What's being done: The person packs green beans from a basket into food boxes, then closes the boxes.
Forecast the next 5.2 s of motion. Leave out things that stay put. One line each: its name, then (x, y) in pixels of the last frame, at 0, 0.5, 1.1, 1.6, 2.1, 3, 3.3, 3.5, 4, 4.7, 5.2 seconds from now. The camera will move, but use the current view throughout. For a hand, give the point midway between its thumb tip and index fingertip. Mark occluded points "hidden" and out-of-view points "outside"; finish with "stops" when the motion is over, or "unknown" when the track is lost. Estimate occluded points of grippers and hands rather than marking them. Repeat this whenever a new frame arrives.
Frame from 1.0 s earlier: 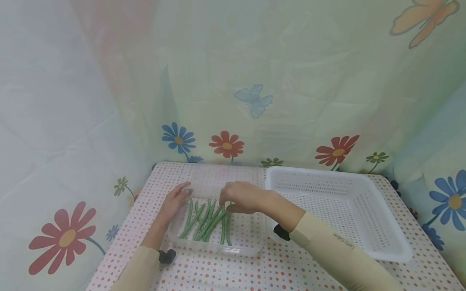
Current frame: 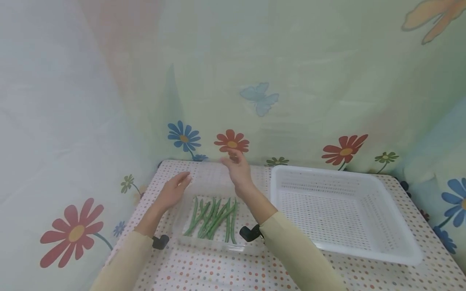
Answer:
translucent plastic lid: (224, 175) (224, 175) (224, 175) (224, 175) (225, 174) (218, 162) (218, 161) (216, 159) (211, 155) (201, 148) (205, 161)
left hand: (200, 174) (210, 157) (214, 168) (215, 171) (209, 168) (195, 163) (195, 157) (194, 156) (184, 156) (176, 148) (185, 157)
right hand: (234, 154) (255, 158) (257, 169) (256, 171) (260, 168) (261, 162) (260, 157) (260, 152) (254, 140) stops

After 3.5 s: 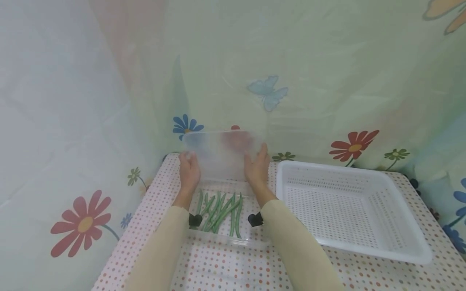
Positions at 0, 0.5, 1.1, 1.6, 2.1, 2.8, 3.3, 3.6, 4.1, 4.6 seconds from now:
translucent plastic lid: (224, 155) (217, 150) (207, 144) (212, 157) (218, 175) (222, 201) (227, 207) (227, 208) (227, 208) hidden
left hand: (200, 151) (190, 151) (182, 142) (191, 152) (192, 156) (203, 171) (206, 176) stops
right hand: (266, 147) (261, 136) (262, 134) (258, 134) (261, 147) (266, 177) (271, 183) (272, 184) (275, 187) unknown

